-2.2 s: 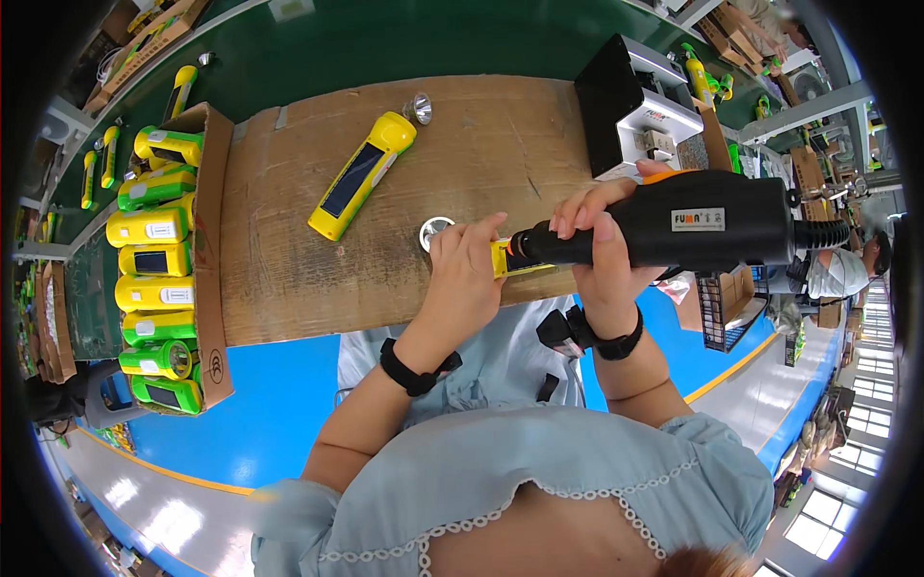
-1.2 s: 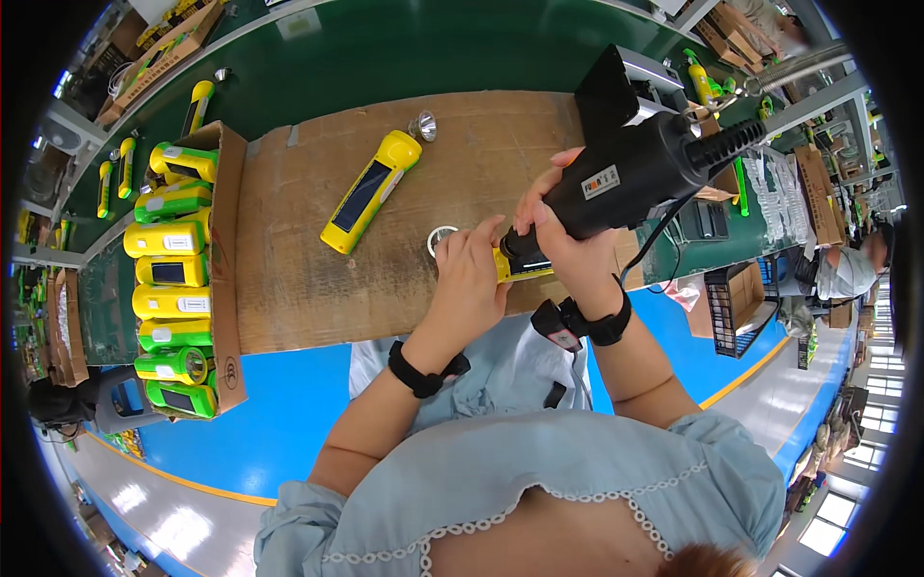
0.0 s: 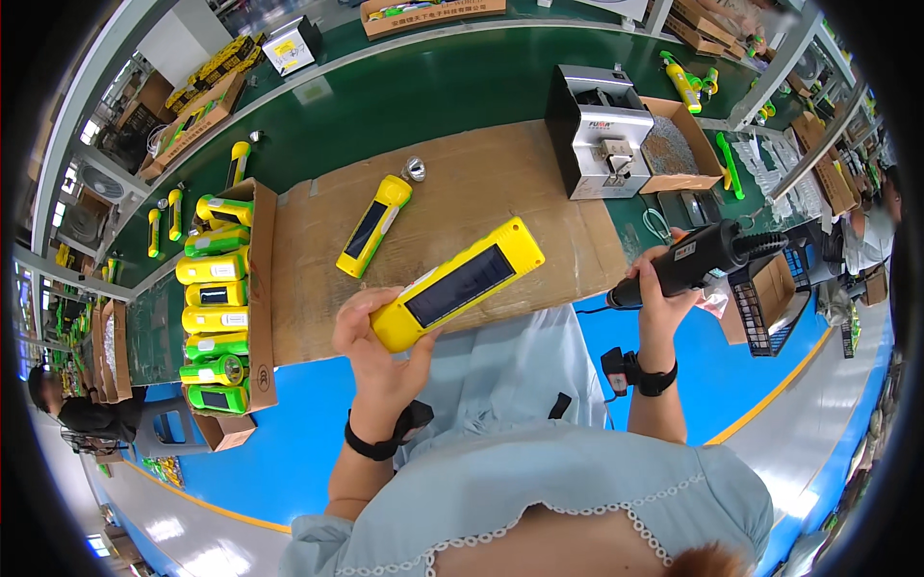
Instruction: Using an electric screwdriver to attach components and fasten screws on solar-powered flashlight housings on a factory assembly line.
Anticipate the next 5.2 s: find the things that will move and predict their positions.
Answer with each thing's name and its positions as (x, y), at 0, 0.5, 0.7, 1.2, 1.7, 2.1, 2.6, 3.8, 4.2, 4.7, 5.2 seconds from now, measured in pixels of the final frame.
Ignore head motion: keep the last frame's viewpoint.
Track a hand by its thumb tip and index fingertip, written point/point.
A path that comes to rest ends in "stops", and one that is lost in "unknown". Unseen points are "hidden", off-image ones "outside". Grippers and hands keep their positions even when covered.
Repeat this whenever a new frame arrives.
black electric screwdriver: (686, 264) (682, 247) (730, 200) (688, 116) (660, 237) (636, 229) (641, 204) (633, 176) (623, 177) (598, 172) (703, 131)
yellow and green solar flashlight: (455, 286) (498, 75) (531, 58) stops
yellow and green solar flashlight: (372, 225) (372, 225) (372, 225) (410, 266) (487, 260) stops
left hand: (435, 328)/(372, 305) (509, 111)/(475, 88) (514, 133)/(487, 112) (420, 309)/(420, 264) (516, 277)/(500, 253) (524, 280)/(502, 252) (525, 277)/(505, 248) stops
right hand: (641, 261)/(672, 229) (630, 241)/(667, 212) (682, 176)/(724, 159) (658, 118)/(676, 98) (603, 232)/(642, 190) (582, 227)/(616, 191) (595, 212)/(621, 172) (583, 182)/(584, 188) (575, 189)/(597, 152) (556, 193)/(571, 155) (669, 114)/(701, 107)

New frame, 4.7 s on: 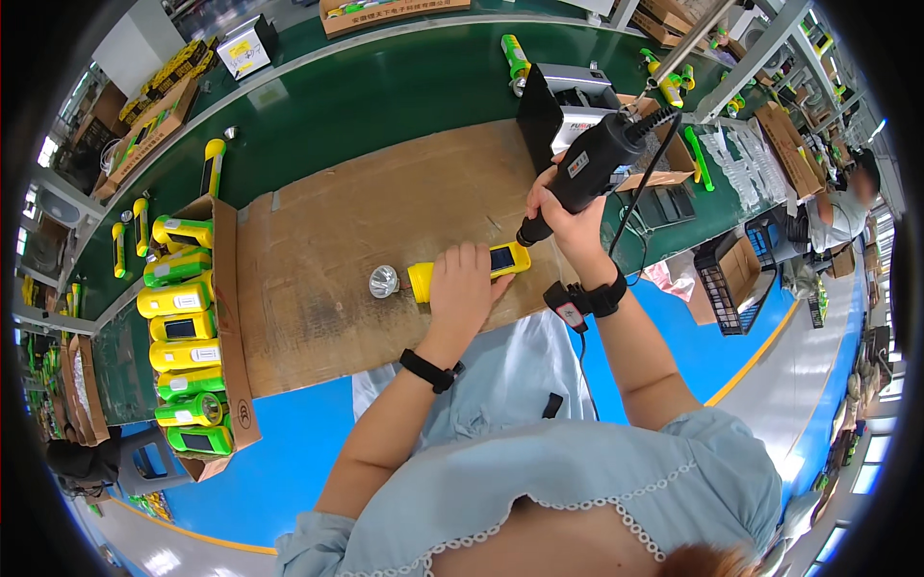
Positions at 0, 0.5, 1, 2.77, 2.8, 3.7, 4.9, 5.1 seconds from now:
black electric screwdriver: (582, 173) (685, 131) (672, 178) (663, 187) (681, 179) (636, 159) (507, 163) (499, 188)
left hand: (507, 276)/(483, 252) (505, 277)/(480, 251) (457, 295)/(442, 262) (449, 291)/(444, 254) (450, 291)/(445, 255) (431, 300)/(437, 257) (452, 289)/(441, 251) (456, 294)/(443, 255)
right hand: (539, 197)/(554, 156) (652, 114)/(683, 107) (633, 174)/(654, 130) (607, 180)/(640, 133) (626, 169)/(659, 130) (595, 158)/(604, 123) (456, 197)/(471, 149) (449, 215)/(469, 167)

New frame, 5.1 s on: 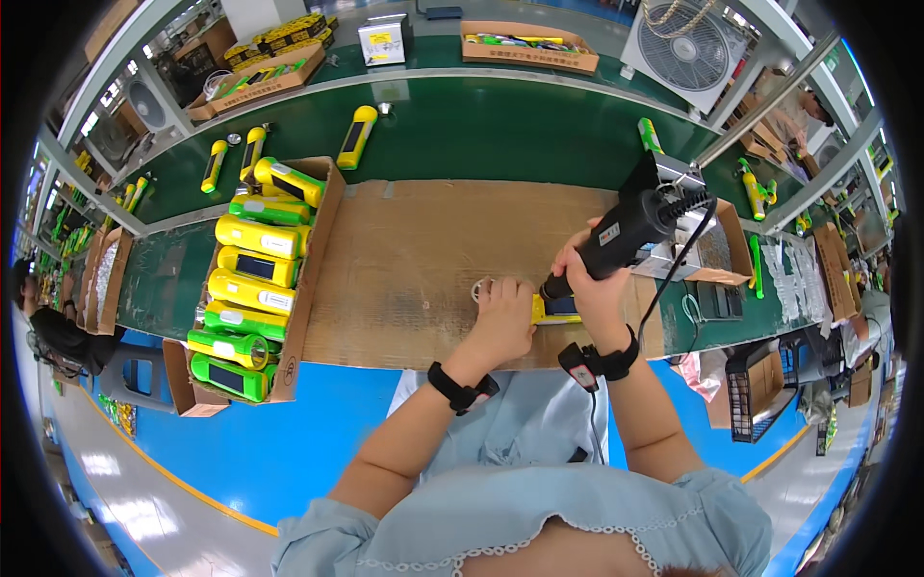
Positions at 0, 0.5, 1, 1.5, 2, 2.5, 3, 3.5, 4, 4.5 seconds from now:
black electric screwdriver: (609, 242) (628, 238) (635, 247) (588, 193) (613, 259) (738, 256) (741, 202) (715, 274) (695, 286) (668, 279)
yellow and green solar flashlight: (546, 307) (542, 303) (551, 140) stops
yellow and green solar flashlight: (357, 137) (357, 137) (357, 137) (264, 137) (355, 64) (461, 282) (514, 326) (560, 308) stops
yellow and green solar flashlight: (253, 153) (253, 153) (253, 153) (252, 157) (331, 64) (429, 251) (437, 265) stops
left hand: (530, 325)/(530, 288) (522, 318)/(524, 279) (435, 130)/(408, 107) (280, 140)/(247, 151) (375, 72)/(346, 79) (458, 291)/(430, 270) (499, 367)/(492, 296) (567, 331)/(561, 295) (574, 326)/(562, 296) (576, 328)/(563, 295)
right hand: (563, 252)/(590, 218) (589, 243)/(612, 210) (638, 240)/(633, 240) (614, 215)/(616, 212) (622, 245)/(627, 237) (705, 232)/(735, 232) (719, 198)/(734, 199) (680, 274)/(703, 237) (655, 284)/(677, 251) (626, 285)/(649, 257)

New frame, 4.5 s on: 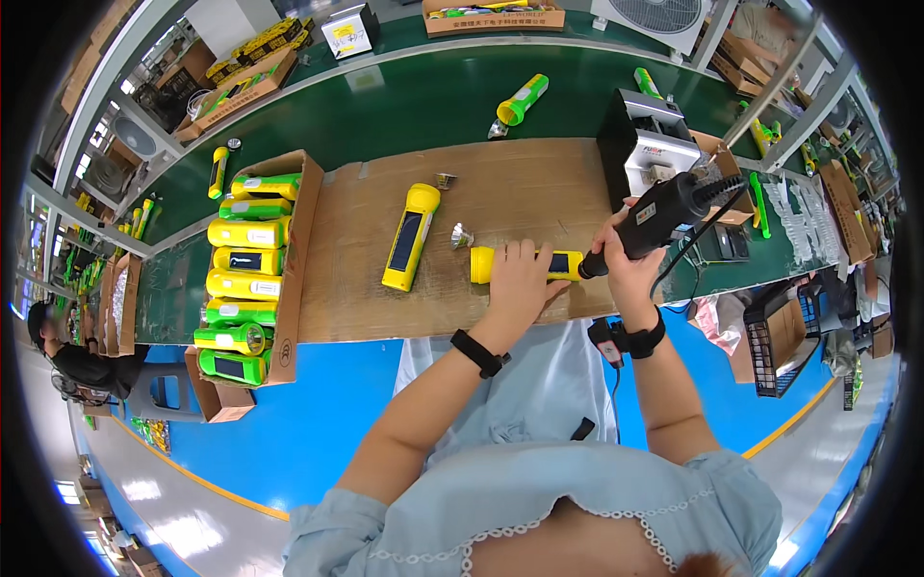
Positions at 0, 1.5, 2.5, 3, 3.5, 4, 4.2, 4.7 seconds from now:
black electric screwdriver: (650, 221) (685, 193) (647, 186) (751, 164) (708, 212) (639, 222) (621, 206) (755, 181)
yellow and green solar flashlight: (528, 265) (530, 269) (530, 262) (534, 260) (561, 253) (541, 258) (542, 258) (566, 256)
left hand: (565, 285)/(547, 252) (556, 287)/(544, 255) (572, 284)/(553, 252) (498, 284)/(493, 246) (546, 280)/(537, 248) stops
right hand: (603, 231)/(626, 199) (638, 192)/(662, 158) (607, 201)/(623, 168) (720, 145)/(740, 145) (659, 206)/(676, 181) (580, 236)/(613, 189) (572, 224)/(599, 183) (720, 159)/(750, 144)

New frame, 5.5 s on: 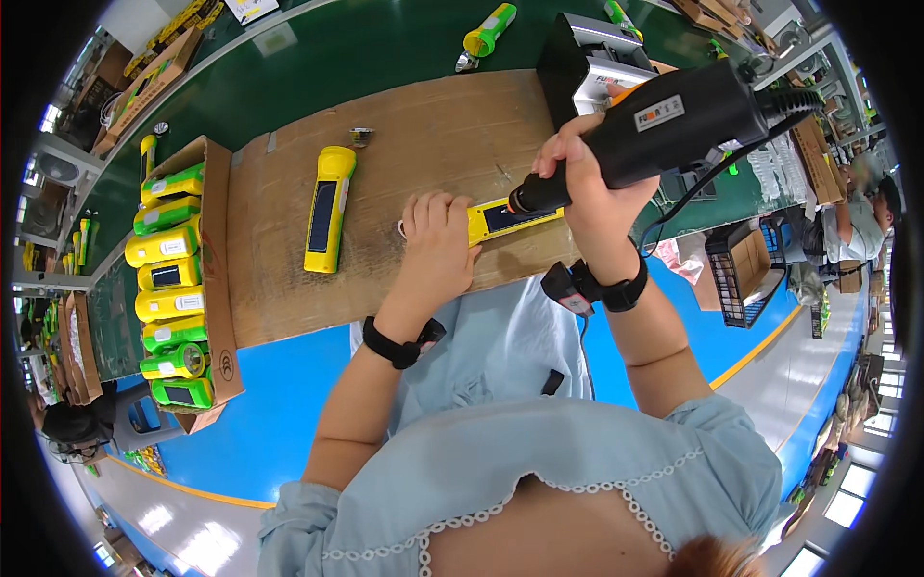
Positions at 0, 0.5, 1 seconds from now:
black electric screwdriver: (650, 133) (563, 106) (519, 88)
right hand: (565, 141)/(598, 82) (501, 136)/(520, 89) (458, 146)/(479, 91)

